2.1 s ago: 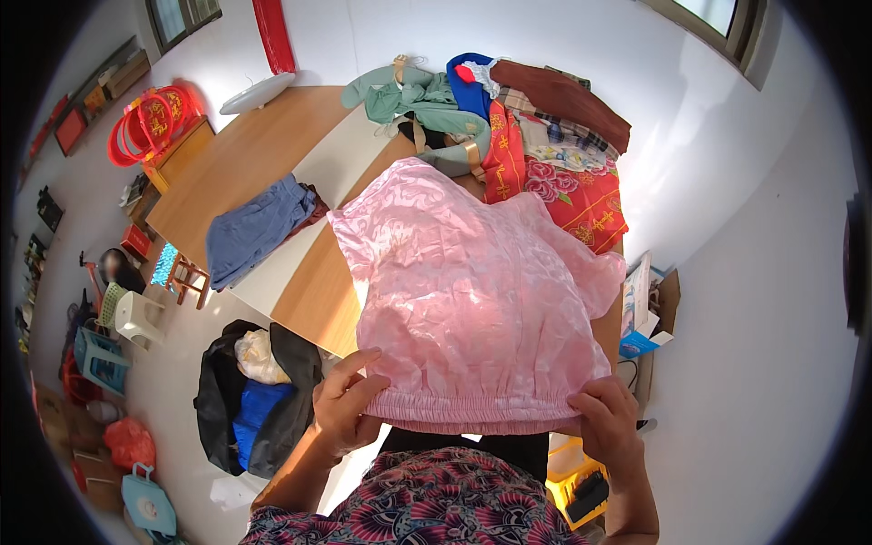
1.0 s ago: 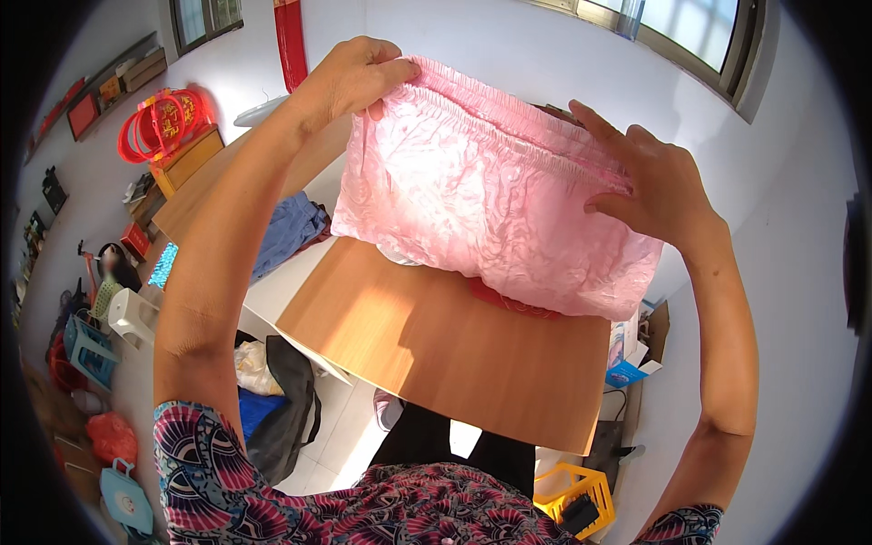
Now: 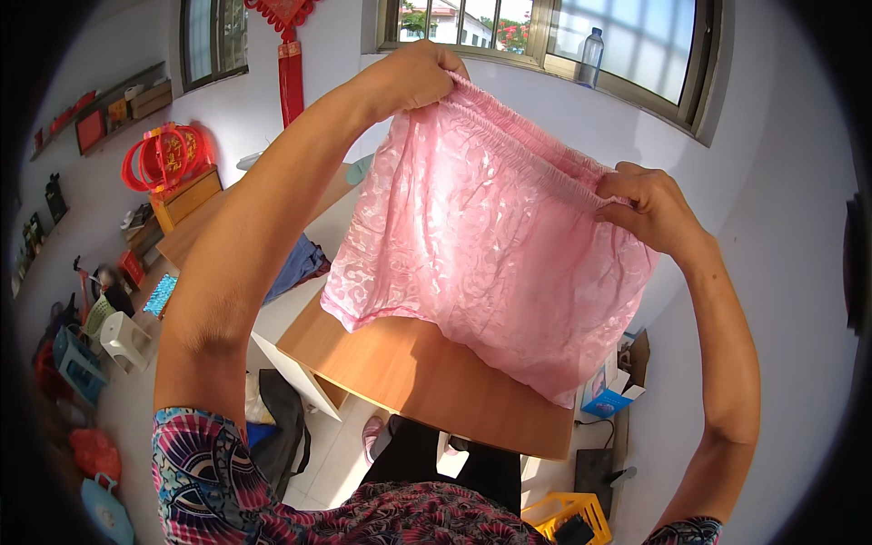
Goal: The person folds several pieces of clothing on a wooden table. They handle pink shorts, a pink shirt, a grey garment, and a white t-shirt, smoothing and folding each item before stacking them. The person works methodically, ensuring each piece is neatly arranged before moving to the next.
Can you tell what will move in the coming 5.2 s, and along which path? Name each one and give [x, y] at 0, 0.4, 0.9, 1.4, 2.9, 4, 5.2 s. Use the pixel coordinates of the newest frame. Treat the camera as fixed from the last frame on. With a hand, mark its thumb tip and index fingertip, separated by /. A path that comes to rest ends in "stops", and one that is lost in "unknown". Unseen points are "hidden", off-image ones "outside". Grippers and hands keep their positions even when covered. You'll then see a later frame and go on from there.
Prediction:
pink satin shorts: [490, 245] [519, 216] [509, 220] [490, 188] [468, 369] [467, 309] [452, 347]
left hand: [461, 85]/[468, 90] [429, 42]/[423, 42] [414, 34]/[409, 32] [436, 40]/[423, 45] [378, 404]/[393, 399] [328, 172]/[331, 150] [492, 415]/[501, 397]
right hand: [606, 215]/[605, 196] [676, 158]/[672, 142] [660, 110]/[650, 86] [661, 119]/[649, 101] [517, 461]/[506, 446] [551, 339]/[519, 263] [563, 420]/[562, 390]

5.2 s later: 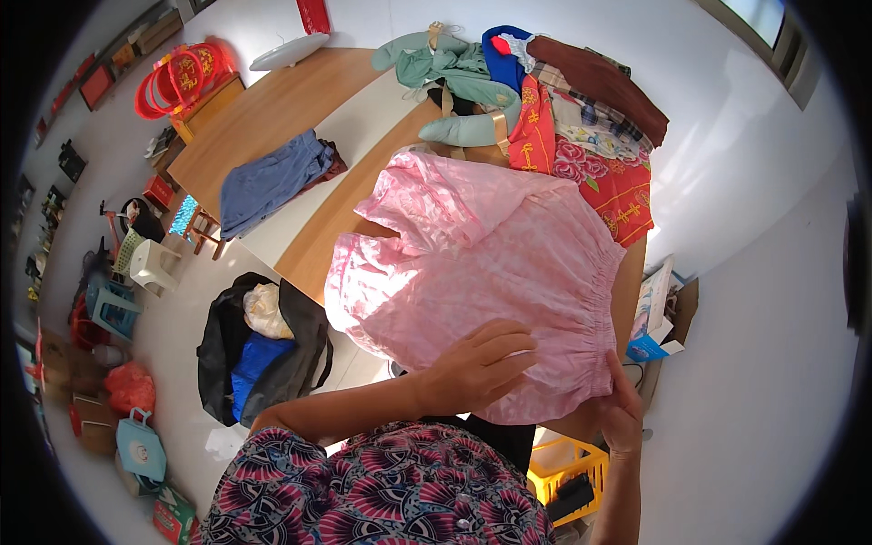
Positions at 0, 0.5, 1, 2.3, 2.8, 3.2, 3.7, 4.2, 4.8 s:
pink satin shorts: [484, 279] [491, 290] [488, 323] [483, 319] [481, 296] [491, 308] [500, 314] [482, 344] [538, 278]
left hand: [519, 379]/[534, 362] [390, 350]/[389, 328] [363, 406]/[367, 380] [376, 414]/[380, 388] [371, 418]/[376, 388] [352, 412]/[362, 386] [309, 352]/[340, 322] [278, 366]/[302, 340] [452, 188]/[466, 181]
right hand: [600, 396]/[608, 354] [595, 374]/[593, 359] [596, 325]/[567, 309] [501, 273]/[508, 260] [534, 135]/[542, 124] [574, 362]/[570, 333] [581, 442]/[601, 394] [622, 438]/[619, 431] [655, 330]/[648, 328]

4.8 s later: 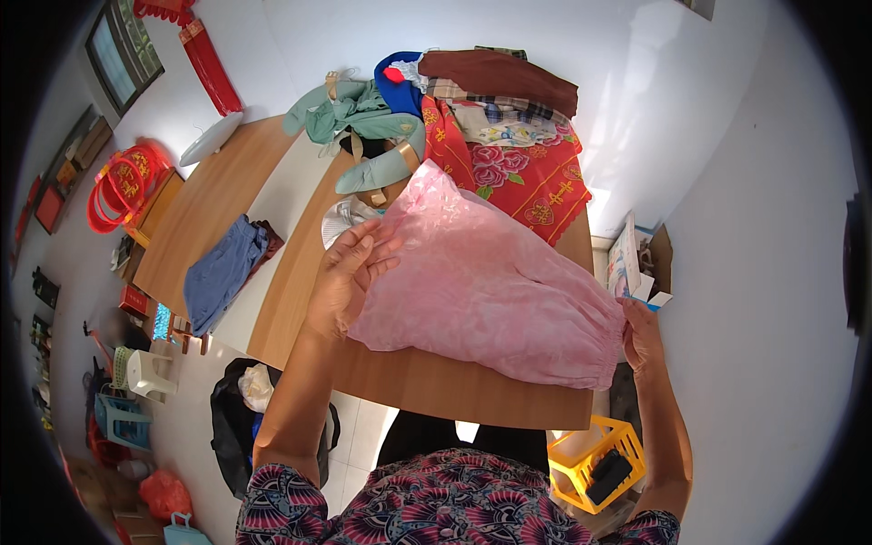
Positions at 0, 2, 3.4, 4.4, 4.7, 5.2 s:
pink satin shorts: [484, 293] [477, 293] [396, 302] [430, 320] [387, 283] [398, 284]
left hand: [370, 238]/[384, 226] [449, 190]/[448, 185] [322, 127]/[319, 122] [433, 384]/[458, 342] [325, 322]/[389, 305] [377, 336]/[371, 312]
right hand: [626, 300]/[619, 300] [618, 338]/[610, 331] [593, 375]/[582, 368] [592, 349]/[574, 323] [456, 207]/[439, 194] [448, 306]/[432, 271]

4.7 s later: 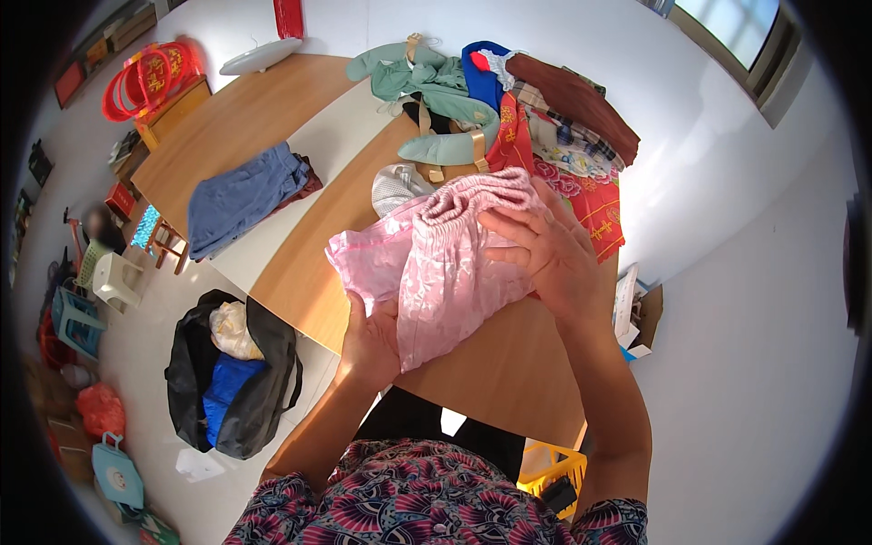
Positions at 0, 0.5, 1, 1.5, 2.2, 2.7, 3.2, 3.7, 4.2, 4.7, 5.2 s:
pink satin shorts: [443, 266] [435, 268] [426, 269] [428, 269] [434, 274] [423, 269] [425, 264] [458, 309] [473, 313] [469, 317] [458, 314]
left hand: [355, 287]/[423, 287] [401, 314]/[395, 288] [439, 308]/[426, 256] [384, 314]/[353, 275] [389, 311]/[334, 257] [363, 295]/[336, 258] [364, 288]/[348, 261] [358, 280]/[356, 280] [413, 292]/[425, 274] [412, 311]/[436, 291] [358, 355]/[366, 340]
right hand: [549, 218]/[524, 197] [478, 303]/[473, 264] [454, 252]/[447, 215] [492, 251]/[502, 215] [512, 291]/[527, 251] [453, 239]/[439, 202] [460, 244]/[450, 236] [562, 421]/[573, 408] [550, 456]/[554, 427] [557, 457]/[546, 431] [562, 447]/[551, 427]

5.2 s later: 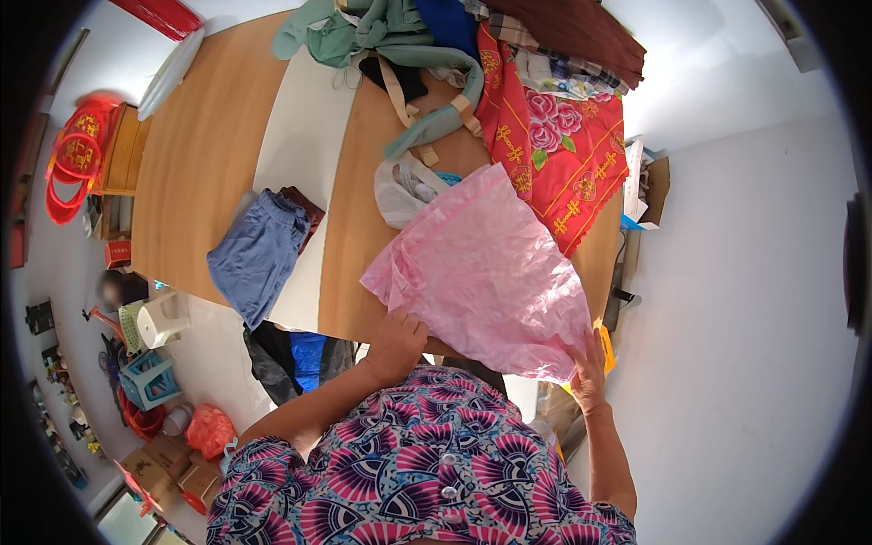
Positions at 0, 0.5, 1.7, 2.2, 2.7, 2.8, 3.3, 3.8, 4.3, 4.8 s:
pink satin shorts: [484, 272] [454, 256] [474, 262] [298, 263] [258, 249] [251, 255] stops
green baby carrier with beige straps: [388, 38] [388, 38] [388, 38] [388, 38] [388, 38] [388, 38] [388, 38] [396, 41] [426, 50] [427, 60]
dusty pink shirt: hidden hidden hidden hidden [301, 9] [301, 9] [301, 9] [301, 9] [301, 9] [331, 45]
white t-shirt with black print: hidden hidden hidden hidden hidden hidden hidden outside outside [338, 1]
left hand: [421, 344]/[422, 329] [427, 312]/[412, 281] [433, 287]/[420, 281] [252, 295]/[237, 279] [256, 273]/[218, 256] [281, 250]/[249, 223] [310, 226]/[282, 204] [308, 228]/[285, 211] stops
right hand: [578, 363]/[569, 351] [509, 283]/[494, 260] [520, 241]/[514, 234] [347, 228]/[343, 218] [312, 213]/[309, 185] [318, 220]/[316, 191] [375, 73]/[370, 48] [344, 27]/[323, 11] [393, 76]/[390, 59] [355, 39]/[348, 9]

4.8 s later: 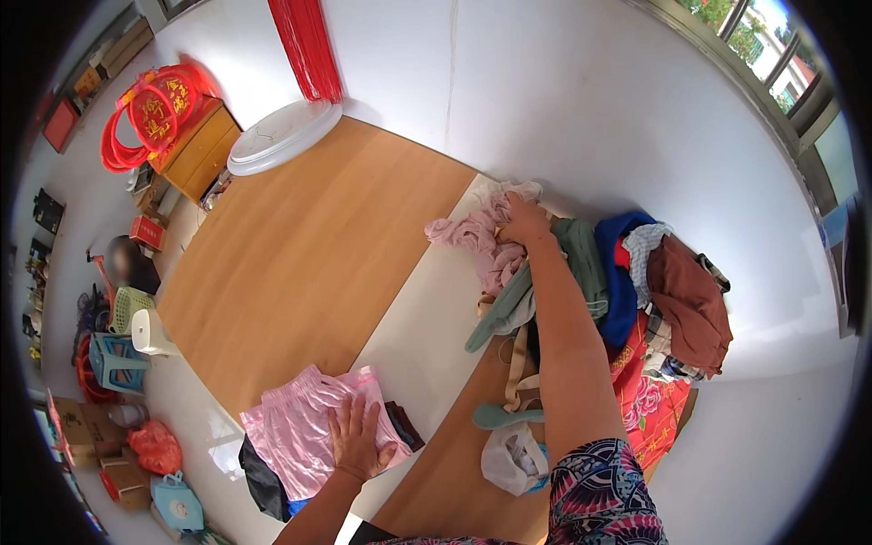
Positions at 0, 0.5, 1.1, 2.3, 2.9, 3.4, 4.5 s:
green baby carrier with beige straps: [565, 279] [565, 279] [565, 279] [511, 245] [515, 274] stops
white and blue mesh cap: [515, 459] [515, 459] [515, 459] [515, 459] [489, 456] [472, 363] [472, 363]
dusty pink shirt: [480, 238] [389, 403] outside outside [556, 540] outside outside
white t-shirt with black print: [511, 193] [408, 330] [552, 499] [601, 520] stops
small light grey garment: hidden [366, 358] [504, 530] [514, 539] [514, 539] outside outside
left hand: [398, 441]/[374, 407] [392, 436]/[370, 400] [390, 420]/[370, 384] [418, 216]/[396, 190] [485, 483]/[498, 477] [534, 534]/[543, 513] outside/[554, 537]
right hand: [501, 238]/[505, 193] [426, 383]/[416, 359] [555, 535]/[575, 515] [577, 540]/[593, 528] [575, 542]/[582, 529] [622, 532]/[629, 527] outside

